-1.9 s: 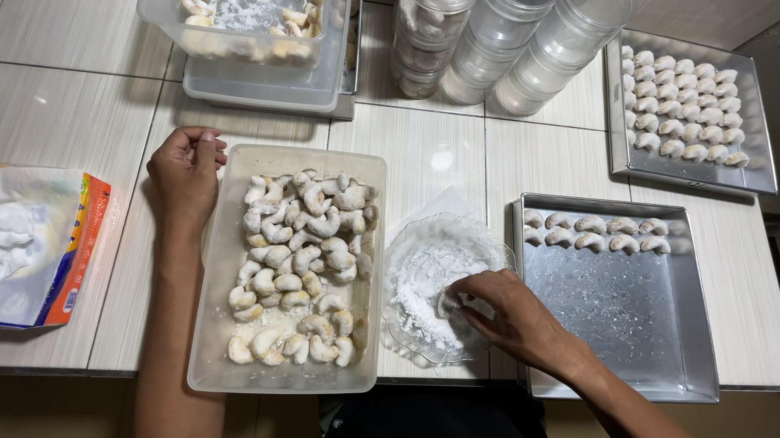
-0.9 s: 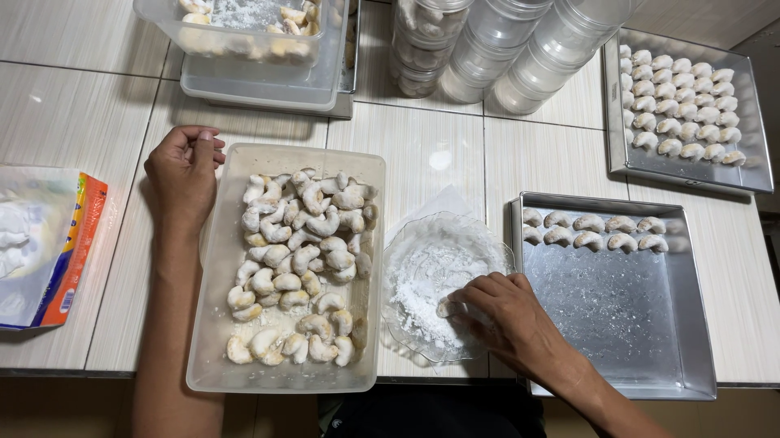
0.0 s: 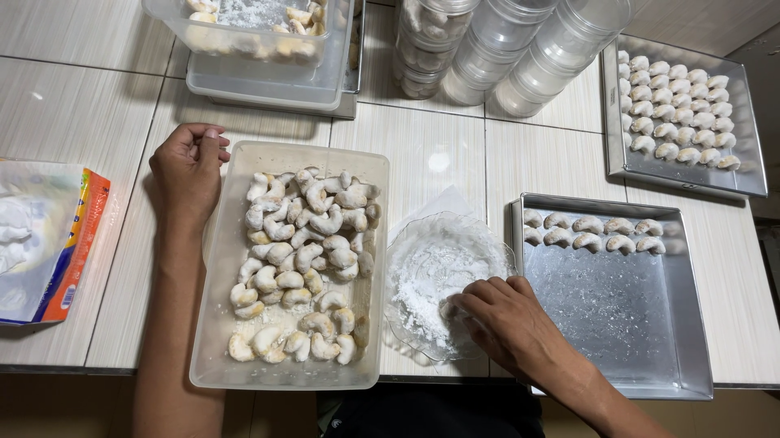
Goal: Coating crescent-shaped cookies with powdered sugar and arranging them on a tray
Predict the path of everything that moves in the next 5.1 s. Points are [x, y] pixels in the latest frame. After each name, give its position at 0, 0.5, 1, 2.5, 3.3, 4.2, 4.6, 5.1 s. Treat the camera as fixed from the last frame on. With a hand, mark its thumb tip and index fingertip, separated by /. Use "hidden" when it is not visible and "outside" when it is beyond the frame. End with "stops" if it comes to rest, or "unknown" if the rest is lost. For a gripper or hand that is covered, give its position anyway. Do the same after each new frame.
sugar-coated crescent cookie: [448, 309] [449, 312] [450, 308] [454, 303] [453, 309] [454, 285] [457, 285] [506, 275]
right hand: [474, 326]/[451, 313] [461, 316]/[467, 318] [462, 320]/[460, 312] [466, 318]/[460, 303] [465, 319]/[460, 312] [476, 290]/[457, 279] [472, 291]/[459, 279] [501, 290]/[507, 269]

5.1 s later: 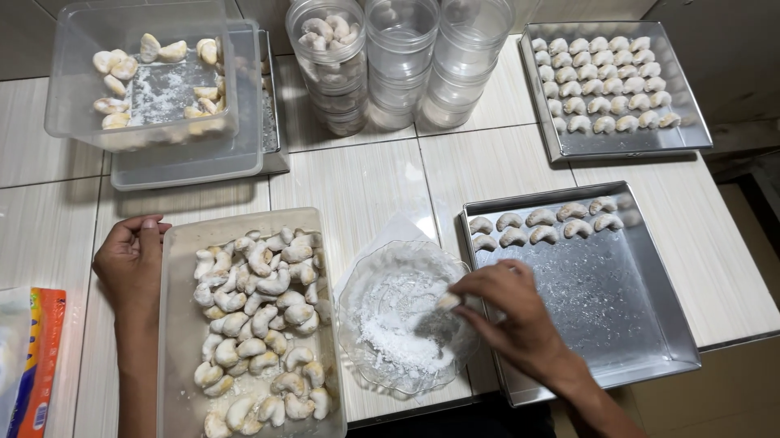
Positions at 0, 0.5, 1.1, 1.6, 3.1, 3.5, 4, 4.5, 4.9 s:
sugar-coated crescent cookie: [448, 301] [490, 262] [486, 259] [486, 260] [488, 267] stops
sugar-coated crescent cookie: hidden hidden hidden hidden hidden hidden [189, 275] [185, 281] [253, 304]
right hand: [453, 314]/[452, 293] [499, 274]/[502, 255] [495, 270]/[494, 259] [494, 268]/[494, 257] [376, 317]/[359, 311] [264, 287]/[253, 284] [221, 292]/[214, 283] [213, 289]/[200, 277] [272, 307]/[251, 293]

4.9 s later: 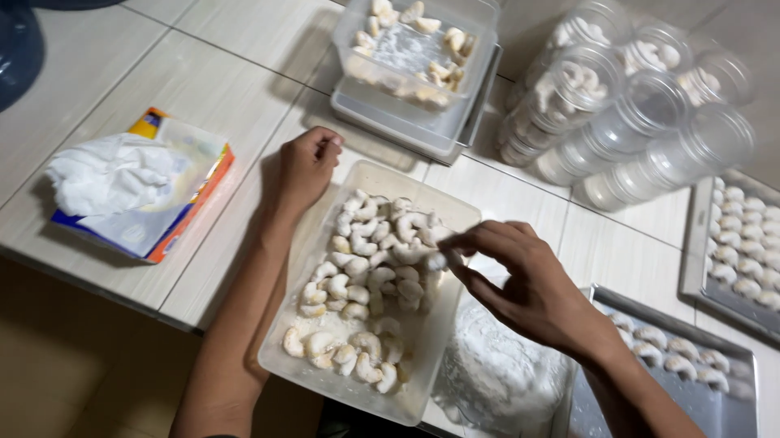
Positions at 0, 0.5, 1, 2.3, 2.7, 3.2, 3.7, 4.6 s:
sugar-coated crescent cookie: [439, 260] [505, 344] [482, 326] hidden hidden [483, 334] [494, 368] [487, 361]
right hand: [454, 272]/[442, 250] [522, 363]/[506, 336] [484, 333]/[481, 324] [488, 348]/[484, 334] [490, 343]/[487, 333] [493, 358]/[485, 347] [499, 383]/[497, 377] [494, 375]/[490, 363]

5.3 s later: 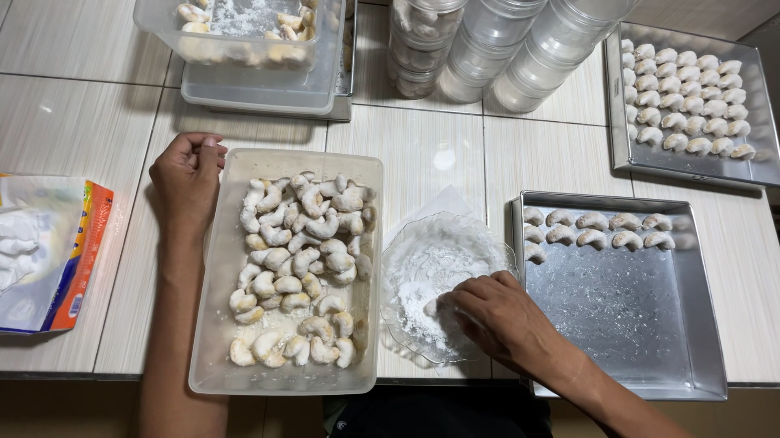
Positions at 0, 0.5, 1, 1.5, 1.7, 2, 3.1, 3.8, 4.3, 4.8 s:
sugar-coated crescent cookie: [433, 307] [439, 303] [440, 301] [439, 300] [441, 302] [440, 302] [448, 304] [454, 292] [442, 301] [435, 309]

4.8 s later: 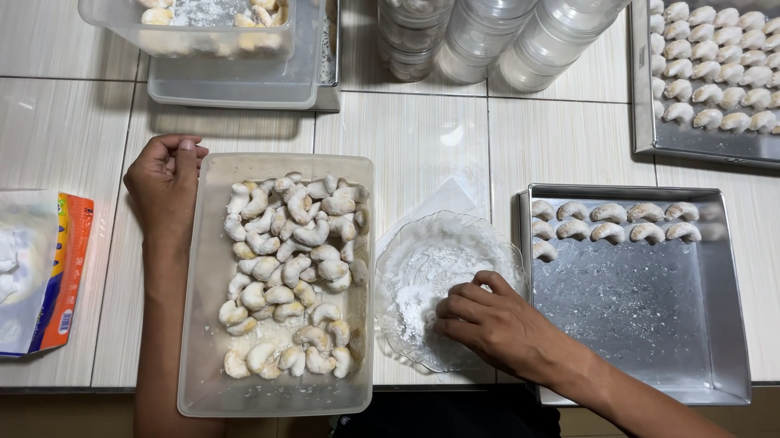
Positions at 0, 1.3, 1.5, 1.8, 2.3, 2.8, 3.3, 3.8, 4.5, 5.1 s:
sugar-coated crescent cookie: [431, 319] [438, 297] [439, 296] [462, 287] [580, 250] [566, 248] [566, 248] [569, 248] [573, 254] [573, 254]
right hand: [448, 331]/[436, 326] [468, 298]/[452, 282] [471, 296]/[454, 279] [485, 292]/[480, 275] [598, 263]/[600, 246] [579, 260]/[581, 243] [579, 257]/[580, 240] [587, 253]/[589, 238] [443, 313]/[451, 315] [448, 295]/[432, 298]

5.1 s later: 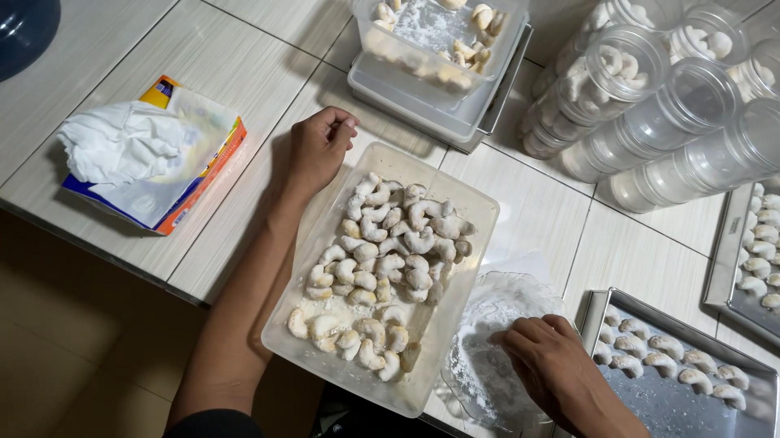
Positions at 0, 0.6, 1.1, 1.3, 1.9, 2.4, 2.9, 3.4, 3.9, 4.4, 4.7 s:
sugar-coated crescent cookie: [420, 242] [420, 242] [420, 242] [420, 242] [421, 242] [465, 277] [499, 344] [486, 341] [494, 367] [499, 371] [500, 371]
right hand: [510, 348]/[492, 344] [430, 297]/[418, 280] [399, 279]/[398, 270] [418, 254]/[419, 244] [439, 264]/[435, 242] [468, 295]/[474, 283] [513, 367]/[512, 359] [492, 353]/[499, 355] [510, 385]/[507, 371] [516, 389]/[515, 376] [515, 390]/[516, 380]

